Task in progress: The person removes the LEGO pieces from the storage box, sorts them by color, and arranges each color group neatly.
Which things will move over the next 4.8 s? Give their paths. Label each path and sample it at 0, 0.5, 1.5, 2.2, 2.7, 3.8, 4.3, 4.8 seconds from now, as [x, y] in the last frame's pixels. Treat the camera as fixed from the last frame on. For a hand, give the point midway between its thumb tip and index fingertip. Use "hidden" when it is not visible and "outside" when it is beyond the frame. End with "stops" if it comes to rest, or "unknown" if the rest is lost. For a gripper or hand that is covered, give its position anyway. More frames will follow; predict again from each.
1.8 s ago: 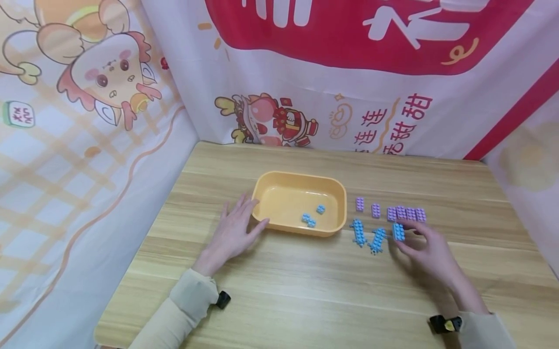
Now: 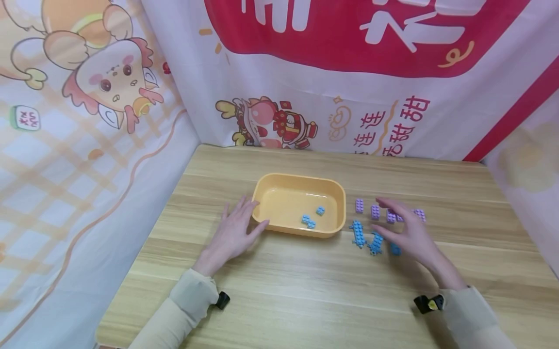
small blue square LEGO brick: [321, 210] [321, 210] [321, 210] [318, 209] [319, 208] [376, 213] [410, 236] [409, 245]
right hand: [369, 212] [347, 207] [316, 210] [313, 211] [312, 209] [372, 213] [403, 237] [403, 245]

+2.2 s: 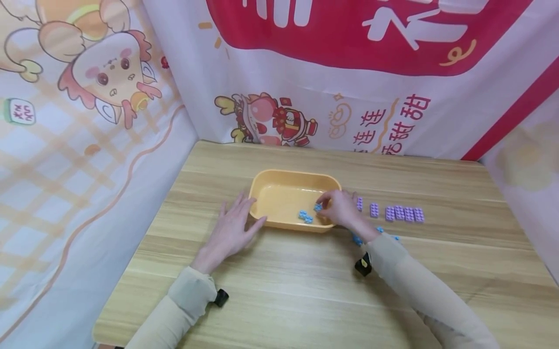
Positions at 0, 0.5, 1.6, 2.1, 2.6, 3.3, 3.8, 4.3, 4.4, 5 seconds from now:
small blue square LEGO brick: [318, 207] [318, 206] [376, 211] [410, 235] [408, 243] hidden hidden [407, 244] stops
right hand: [312, 209] [312, 207] [372, 211] [402, 235] [402, 244] [376, 210] [330, 201] [303, 205] [300, 206] [299, 215]

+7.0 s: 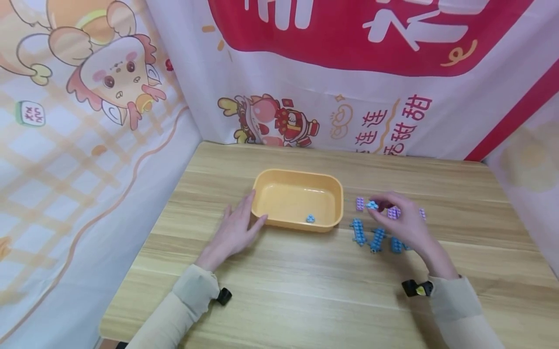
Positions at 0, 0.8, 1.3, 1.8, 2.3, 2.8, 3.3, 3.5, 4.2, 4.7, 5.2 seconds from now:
small blue LEGO piece: [372, 206] [417, 235] [421, 242] stops
right hand: [363, 206] [408, 233] [413, 242] [412, 243] [409, 223] [376, 208] [338, 195] [324, 197] [308, 215] stops

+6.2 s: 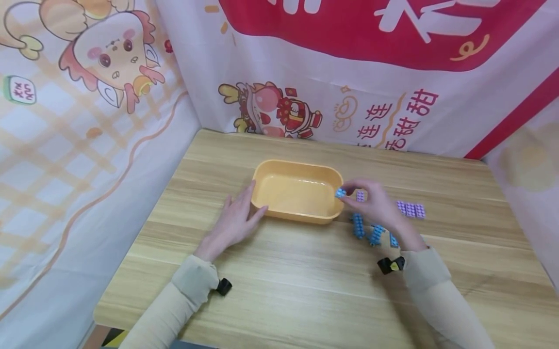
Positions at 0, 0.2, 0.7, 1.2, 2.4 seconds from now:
small blue LEGO piece: [341, 193] [357, 193] [390, 195] [422, 208] hidden
right hand: [335, 195] [351, 194] [385, 196] [418, 209] unknown

